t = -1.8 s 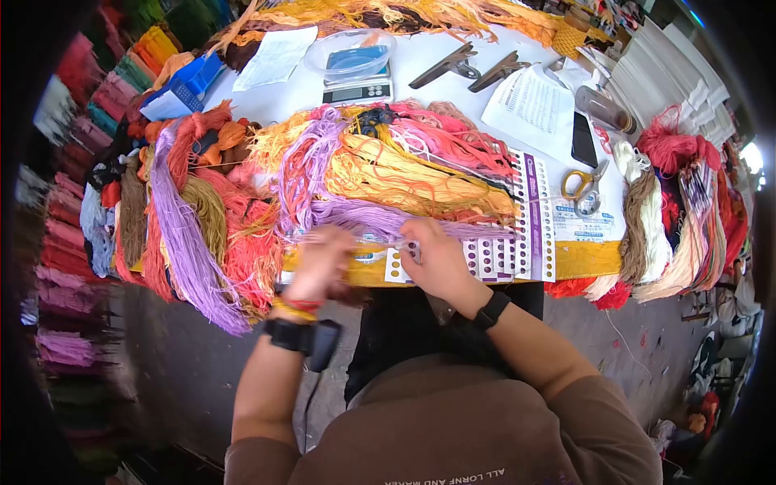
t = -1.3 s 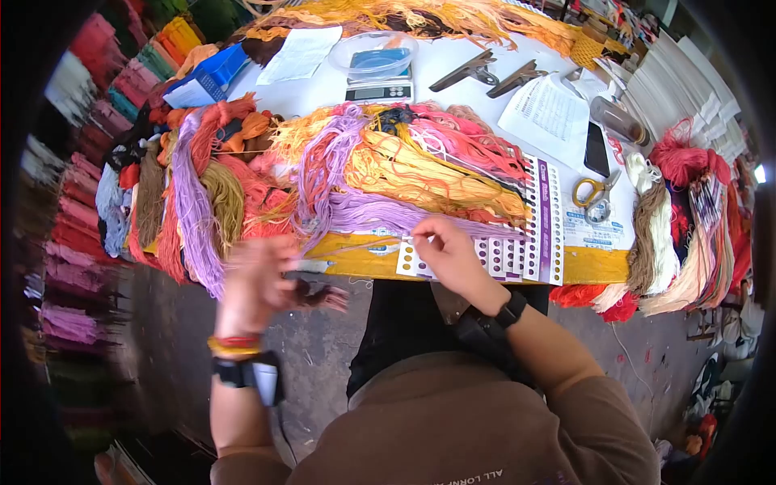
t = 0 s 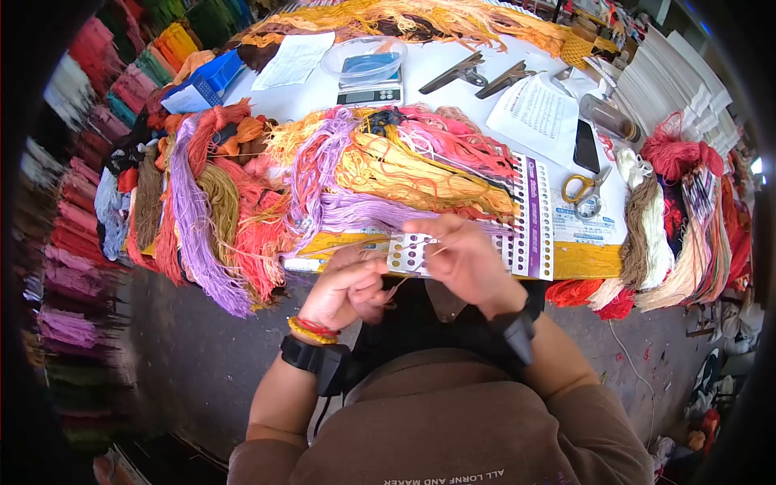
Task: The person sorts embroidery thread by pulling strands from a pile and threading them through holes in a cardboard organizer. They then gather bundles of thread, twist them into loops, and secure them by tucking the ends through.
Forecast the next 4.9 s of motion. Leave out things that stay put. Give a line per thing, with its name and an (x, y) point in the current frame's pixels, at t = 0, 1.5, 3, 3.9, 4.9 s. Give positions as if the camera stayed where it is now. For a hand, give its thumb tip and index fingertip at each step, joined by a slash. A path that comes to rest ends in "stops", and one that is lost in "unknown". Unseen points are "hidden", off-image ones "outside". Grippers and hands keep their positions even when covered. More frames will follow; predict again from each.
dusty pink thread bundle: (366, 291) (376, 257) (400, 272) (389, 264) (265, 283)
left hand: (363, 257)/(376, 257) (403, 237)/(403, 242) (400, 232)/(424, 233) (411, 256)/(415, 244) (228, 255)/(235, 254)
right hand: (444, 238)/(449, 241) (426, 240)/(429, 235) (424, 258)/(422, 258) (411, 267)/(415, 261) (697, 217)/(696, 221)

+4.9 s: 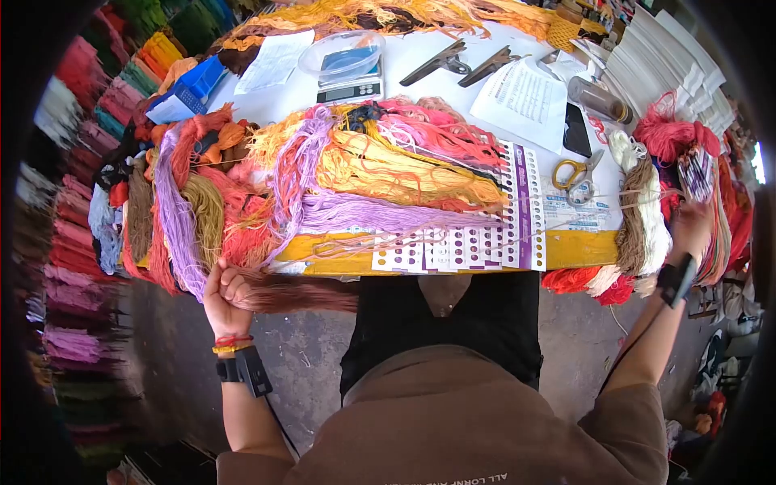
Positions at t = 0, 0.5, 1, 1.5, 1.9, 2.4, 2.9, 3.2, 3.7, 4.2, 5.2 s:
dusty pink thread bundle: (252, 289) (354, 241) (293, 266) (368, 240) (378, 231) (365, 259) (288, 264) (218, 273) (372, 272) (363, 268) (355, 266)
left hand: (214, 264)/(221, 263) (382, 246)/(381, 213) (288, 216)/(292, 206) (406, 237)/(409, 240) (413, 236)/(416, 240) (381, 233)/(394, 223) (280, 221)/(282, 222) (182, 222)/(192, 223) (375, 238)/(408, 239) (380, 256)/(387, 241) (374, 258)/(386, 248)
right hand: (695, 200)/(694, 204) (446, 217)/(446, 215) (434, 225)/(434, 216) (423, 236)/(426, 234) (423, 234)/(424, 231) (424, 239)/(426, 232) (423, 238)/(427, 223) (422, 240)/(425, 227) (382, 277)/(384, 270) (393, 264)/(391, 266) (401, 257)/(402, 253)

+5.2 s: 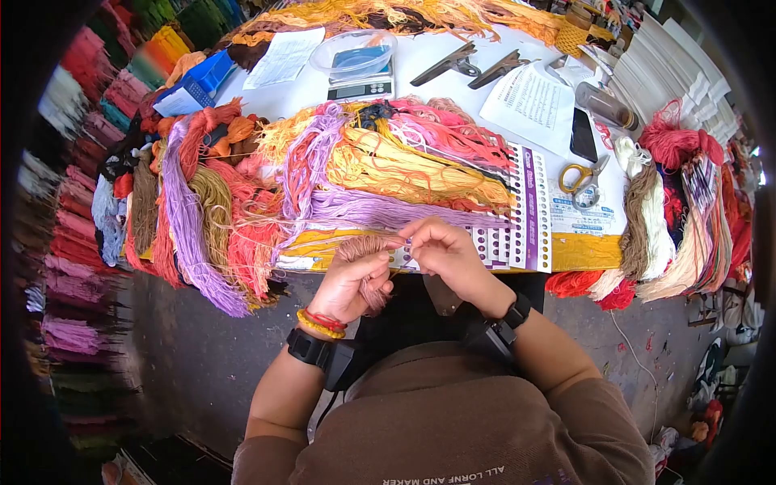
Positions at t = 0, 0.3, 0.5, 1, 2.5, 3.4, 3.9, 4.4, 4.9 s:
dusty pink thread bundle: (366, 262) (369, 255) (374, 258) (375, 261) (369, 254) (398, 237) (395, 229) (408, 231) (394, 250)
left hand: (385, 254)/(397, 245) (396, 249)/(399, 250) (395, 252)/(396, 252) (393, 251)/(395, 252) (400, 236)/(410, 239) (437, 243)/(437, 253) (430, 240)/(429, 245) (435, 233)/(431, 250) (409, 226)/(415, 225)
right hand: (412, 254)/(414, 250) (406, 261)/(410, 258) (406, 260)/(409, 258) (405, 259)/(403, 261) (502, 212)/(498, 202) (454, 230)/(455, 232) (449, 230)/(450, 228) (443, 237)/(448, 230) (449, 239)/(452, 236)

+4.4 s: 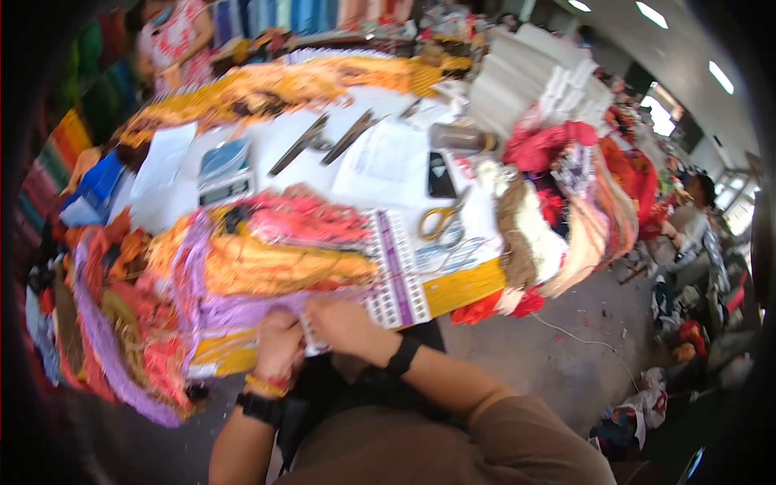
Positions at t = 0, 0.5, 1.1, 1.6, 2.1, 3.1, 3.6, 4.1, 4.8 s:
dusty pink thread bundle: (281, 325) (266, 348) (193, 366) (233, 389) (284, 400) (261, 380) (247, 380) (252, 357) (289, 315)
left hand: (305, 321)/(306, 336) (273, 326)/(277, 323) (168, 331)/(172, 336) (216, 353)/(239, 354) (271, 371)/(291, 354) (279, 375)/(277, 348) (238, 359)/(249, 365) (266, 328)/(279, 327) (323, 318)/(327, 316)
right hand: (314, 322)/(317, 314) (319, 322)/(321, 318) (320, 322)/(323, 310) (284, 347)/(285, 342) (286, 377)/(286, 375) (300, 378)/(298, 379) (392, 299)/(390, 308) (425, 251)/(415, 251) (332, 310)/(333, 308)

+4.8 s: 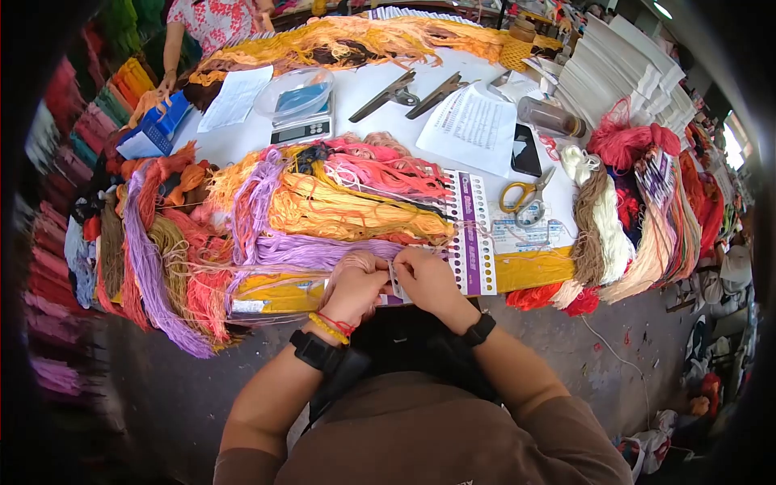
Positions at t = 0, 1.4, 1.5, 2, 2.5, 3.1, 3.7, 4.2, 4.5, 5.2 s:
dusty pink thread bundle: (354, 262) (230, 324) (268, 309) (337, 307) (326, 291) (223, 348) (362, 273) (374, 259) (365, 283) (226, 302)
left hand: (390, 272)/(394, 270) (199, 266)/(215, 269) (258, 262)/(285, 265) (333, 264)/(370, 266) (339, 281)/(348, 259) (202, 345)/(209, 343) (390, 260)/(400, 273) (408, 269)/(411, 273) (391, 265)/(396, 265) (193, 254)/(199, 261)
right hand: (401, 264)/(402, 263) (400, 265)/(403, 258) (369, 278)/(370, 272) (347, 299)/(349, 295) (358, 294)/(360, 290) (682, 219)/(678, 213) (420, 265)/(420, 264) (418, 263)/(420, 263) (420, 270)/(422, 265) (419, 262)/(426, 256)

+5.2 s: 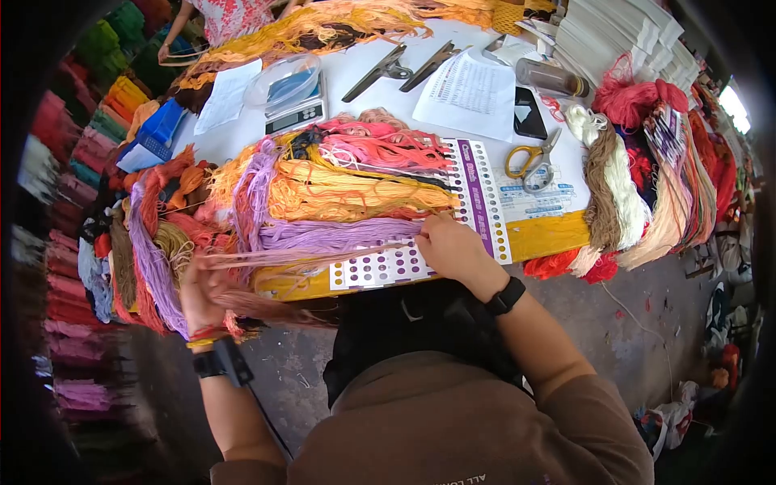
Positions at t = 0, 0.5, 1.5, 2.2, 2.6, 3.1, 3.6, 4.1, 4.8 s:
dusty pink thread bundle: (233, 297) (346, 290) (344, 280) (336, 277) (335, 280) (281, 309) (335, 280) (384, 242) (390, 235)
left hand: (195, 254)/(201, 260) (344, 250)/(374, 250) (351, 262)/(366, 252) (358, 273)/(356, 247) (348, 271)/(355, 247) (247, 282)/(256, 283) (363, 253)/(381, 251) (423, 243)/(427, 242) (428, 236)/(431, 245)
right hand: (423, 236)/(431, 230) (353, 287)/(355, 281) (364, 281)/(365, 280) (368, 283)/(370, 282) (372, 279)/(372, 279) (505, 210)/(504, 218) (488, 213)/(487, 204) (436, 234)/(437, 231) (433, 234)/(435, 233)

